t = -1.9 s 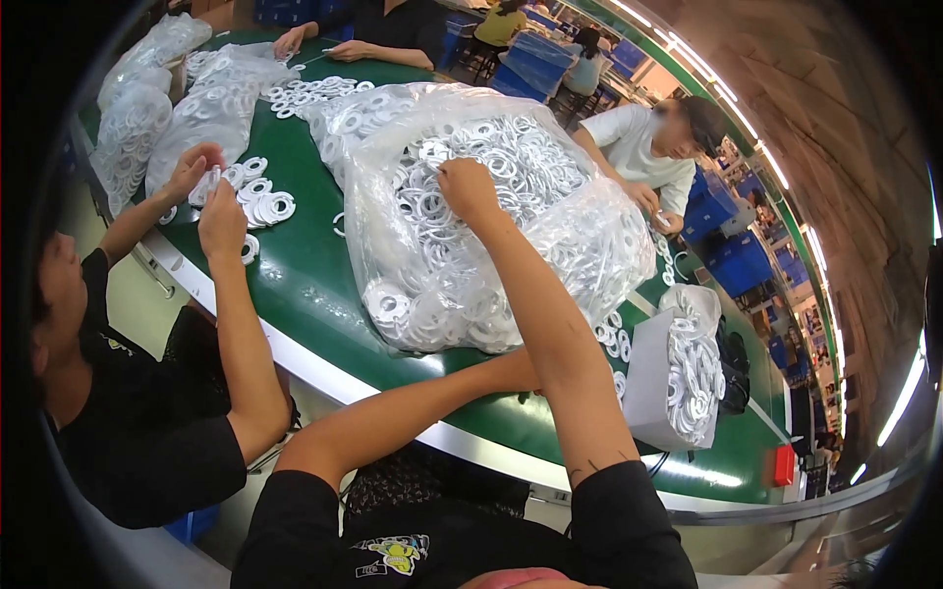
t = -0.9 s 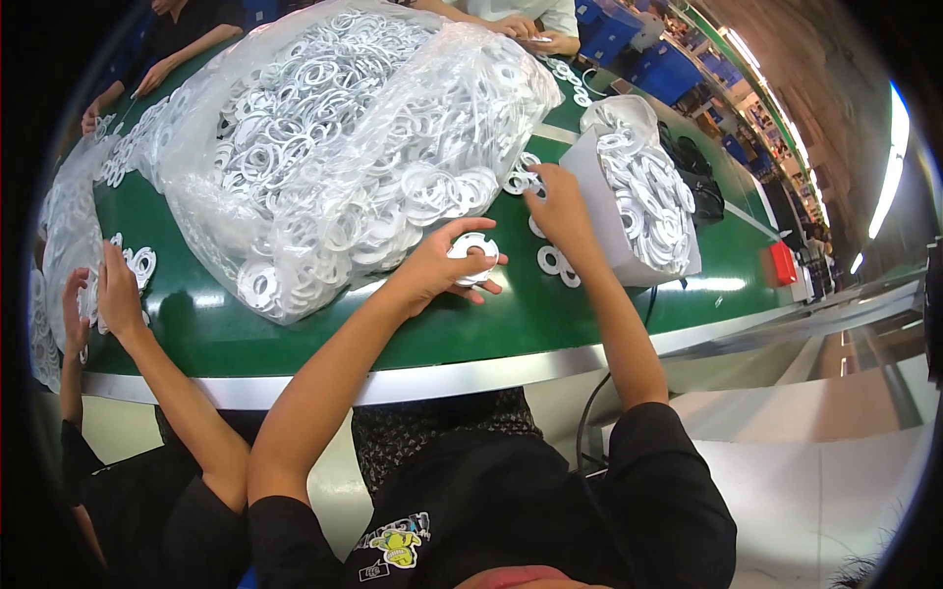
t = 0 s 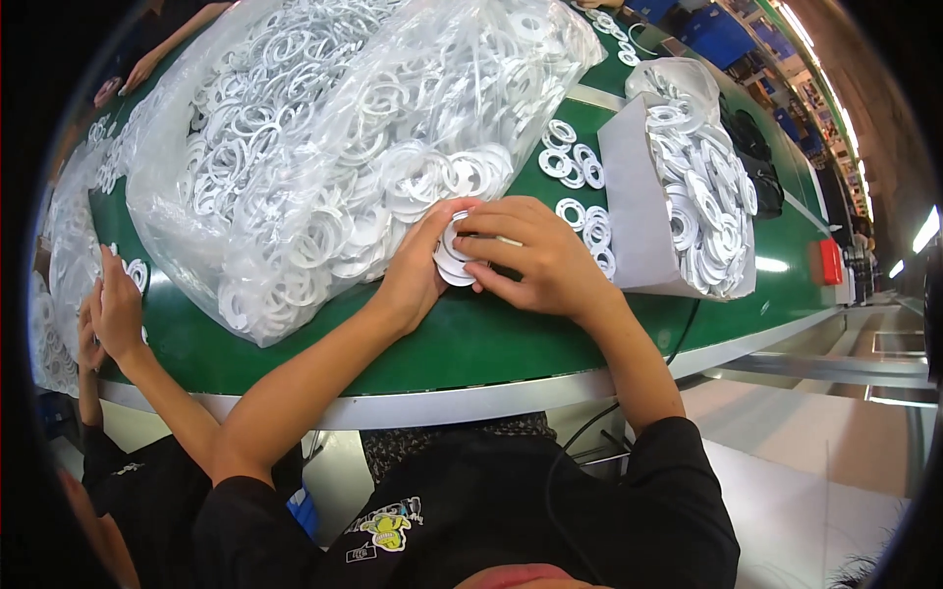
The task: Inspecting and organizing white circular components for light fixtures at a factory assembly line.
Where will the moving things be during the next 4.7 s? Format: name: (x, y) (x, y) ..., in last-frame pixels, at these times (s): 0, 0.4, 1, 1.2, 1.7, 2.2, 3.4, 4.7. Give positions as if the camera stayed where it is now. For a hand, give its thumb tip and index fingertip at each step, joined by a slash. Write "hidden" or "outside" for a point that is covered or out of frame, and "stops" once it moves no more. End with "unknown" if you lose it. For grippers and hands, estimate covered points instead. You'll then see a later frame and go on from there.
white plastic disc plate: (458, 253) (463, 261) (459, 263) (467, 263) (471, 263) (474, 263) (474, 269) (471, 259)
small white plastic ring: (461, 236) (472, 245) (467, 249) (477, 249) (486, 247) (493, 245) (496, 250) (477, 252)
thin white plastic ring: hidden hidden hidden hidden hidden (344, 49) (423, 102) (479, 250)
left hand: (433, 200)/(477, 203) (449, 206)/(497, 218) (451, 216)/(485, 217) (472, 227)/(491, 220) (493, 233)/(505, 223) (506, 233)/(515, 224) (500, 224)/(517, 226) (458, 227)/(485, 227)
right hand: (481, 266)/(470, 246) (491, 261)/(479, 235) (494, 237)/(483, 220) (500, 239)/(491, 221) (513, 187)/(506, 172) (350, 50)/(343, 48) (446, 82)/(434, 76) (499, 280)/(486, 227)

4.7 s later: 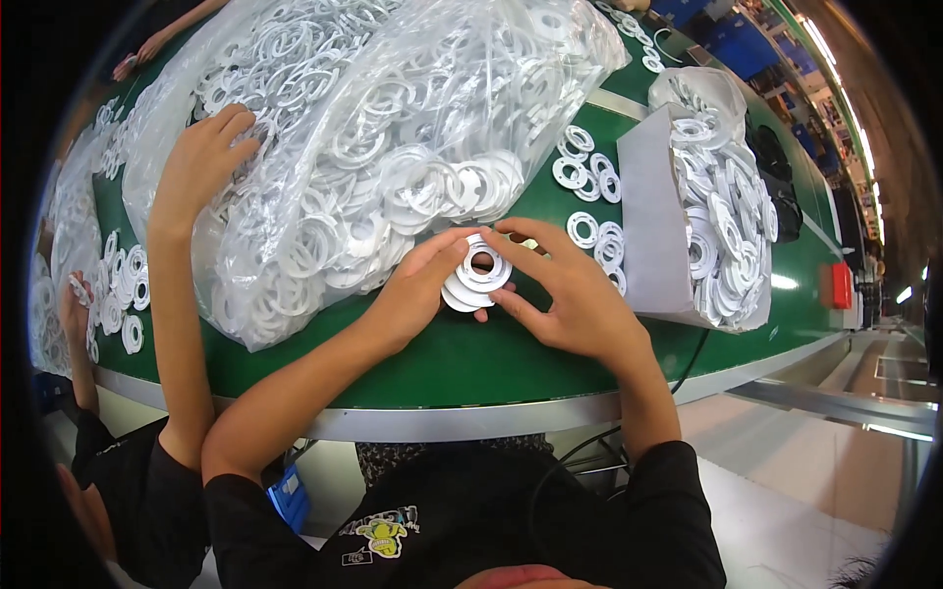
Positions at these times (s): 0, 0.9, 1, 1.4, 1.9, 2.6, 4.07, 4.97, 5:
white plastic disc plate: (473, 277) (496, 302) (495, 302) (498, 296) (507, 296) (504, 291) (523, 263) (521, 283) (519, 282)
small white plastic ring: (482, 265) (501, 297) (499, 297) (502, 290) (512, 298) (510, 292) (513, 265) (510, 280) (509, 279)
thin white plastic ring: (483, 264) (501, 297) (499, 297) (502, 291) (509, 295) (505, 290) (517, 263) (514, 282) (512, 282)
left hand: (462, 237)/(491, 237) (487, 268)/(491, 276) (487, 271)/(489, 278) (494, 266)/(493, 269) (502, 268)/(507, 277) (505, 268)/(504, 270) (500, 248)/(516, 252) (500, 262)/(512, 272) (497, 261)/(512, 272)
right hand: (503, 297)/(492, 240) (517, 281)/(519, 281) (513, 281)/(516, 280) (521, 273)/(520, 272) (521, 277)/(531, 285) (518, 270)/(526, 289) (536, 242)/(528, 246) (527, 260)/(539, 275) (527, 260)/(538, 274)

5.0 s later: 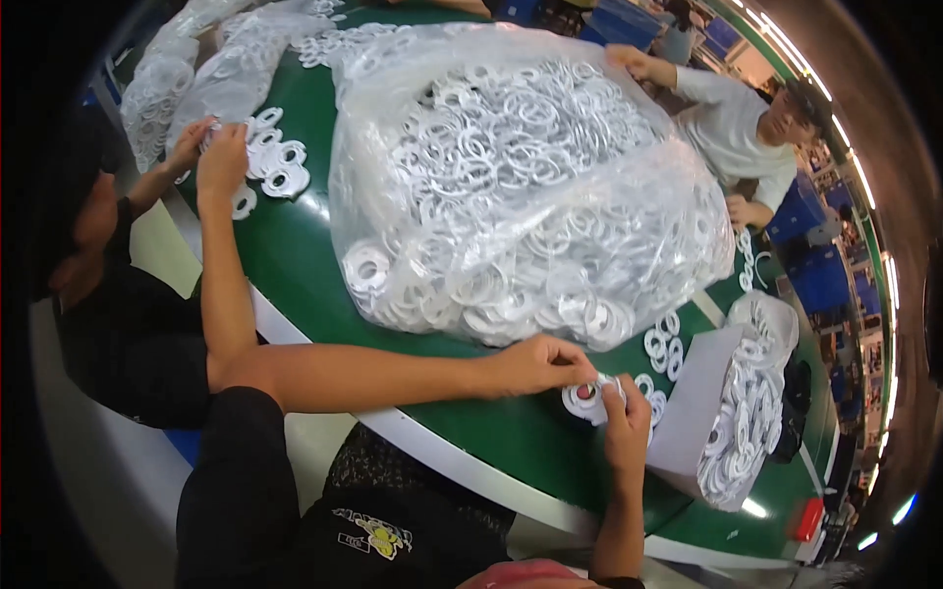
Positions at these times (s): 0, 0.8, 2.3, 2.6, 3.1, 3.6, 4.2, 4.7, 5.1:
white plastic disc plate: (592, 399) (582, 400) (572, 381) (612, 369) hidden hidden hidden hidden hidden
small white plastic ring: (586, 393) (577, 395) (568, 373) (613, 359) hidden hidden hidden hidden hidden
thin white plastic ring: (588, 396) (579, 396) (569, 377) (612, 362) hidden hidden hidden hidden hidden
left hand: (592, 376)/(591, 389) (582, 375)/(582, 384) (571, 346)/(568, 360) (574, 327)/(583, 355) (576, 355)/(574, 367) (596, 370)/(585, 390) (592, 374)/(587, 384) (588, 386)/(596, 368) (602, 363)/(600, 383)
right hand: (605, 387)/(604, 401) (596, 390)/(597, 401) (590, 379)/(579, 385) (616, 386)/(602, 396) (580, 392)/(588, 426) (567, 292)/(579, 261) (437, 122)/(438, 123) (405, 114)/(419, 95) (475, 173)/(479, 154)

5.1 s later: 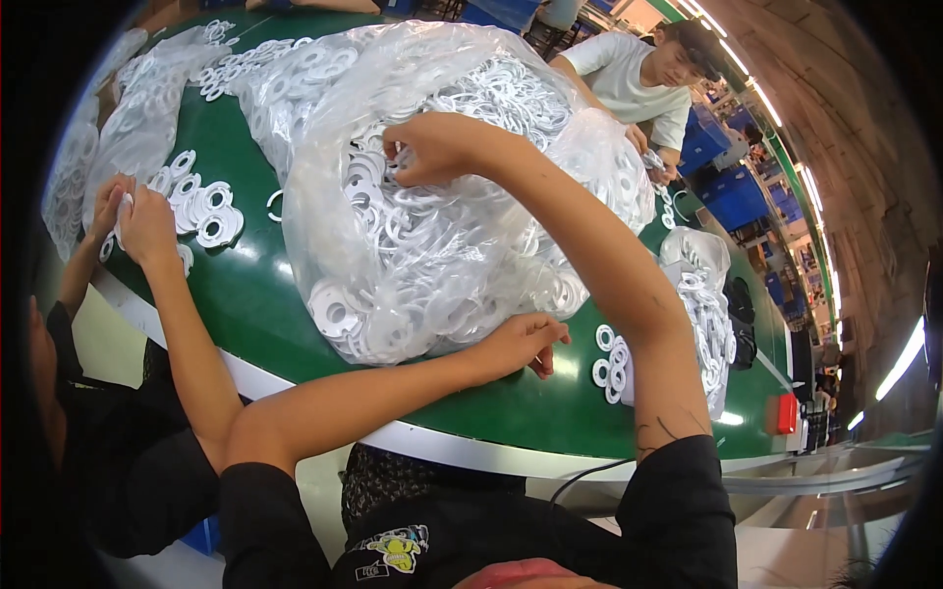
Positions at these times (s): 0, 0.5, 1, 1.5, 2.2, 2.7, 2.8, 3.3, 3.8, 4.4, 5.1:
white plastic disc plate: (398, 158) (479, 133) (617, 287) (542, 366) (530, 367) (537, 365) (537, 366) (546, 373) (546, 372) (542, 377) (542, 378)
small white plastic ring: hidden hidden hidden (607, 341) (537, 357) (541, 358) (540, 360) (551, 365) (552, 364) (546, 370) (546, 371)
thin white plastic ring: hidden hidden hidden hidden hidden hidden hidden (448, 169) (486, 130) (486, 147) (481, 149)
left hand: (563, 327)/(564, 344) (562, 327)/(564, 342) (550, 299)/(570, 319) (557, 340)/(565, 353) (539, 323)/(555, 340) (555, 339)/(560, 347) (556, 340)/(559, 348) (567, 344)/(570, 355) (568, 345)/(569, 356) (567, 350)/(565, 361) (568, 354)/(566, 364)
right hand: (402, 178)/(400, 158) (493, 140)/(480, 122) (608, 290)/(621, 263) (599, 344)/(604, 332) (547, 384)/(549, 362) (586, 323)/(582, 307) (581, 274)/(578, 258) (462, 183)/(462, 173) (521, 137)/(513, 135) (502, 171)/(503, 168) (499, 165)/(497, 160)

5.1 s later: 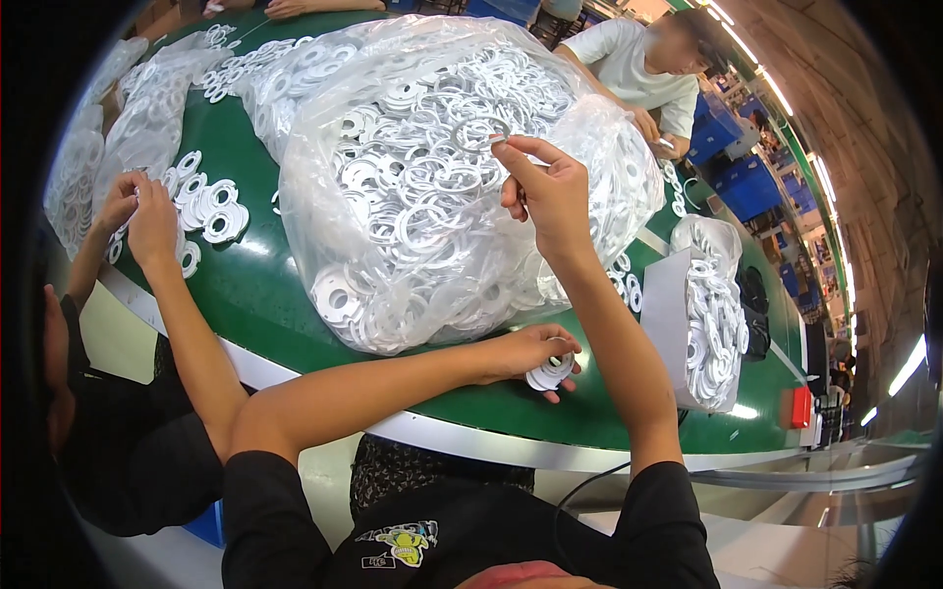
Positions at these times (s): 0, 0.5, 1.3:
thin white plastic ring: (480, 135) (470, 143) (599, 288)
left hand: (576, 343)/(575, 354) (578, 339)/(576, 354) (564, 326)/(568, 346)
right hand: (498, 150)/(498, 146) (491, 155)/(490, 151) (596, 309)/(592, 301)

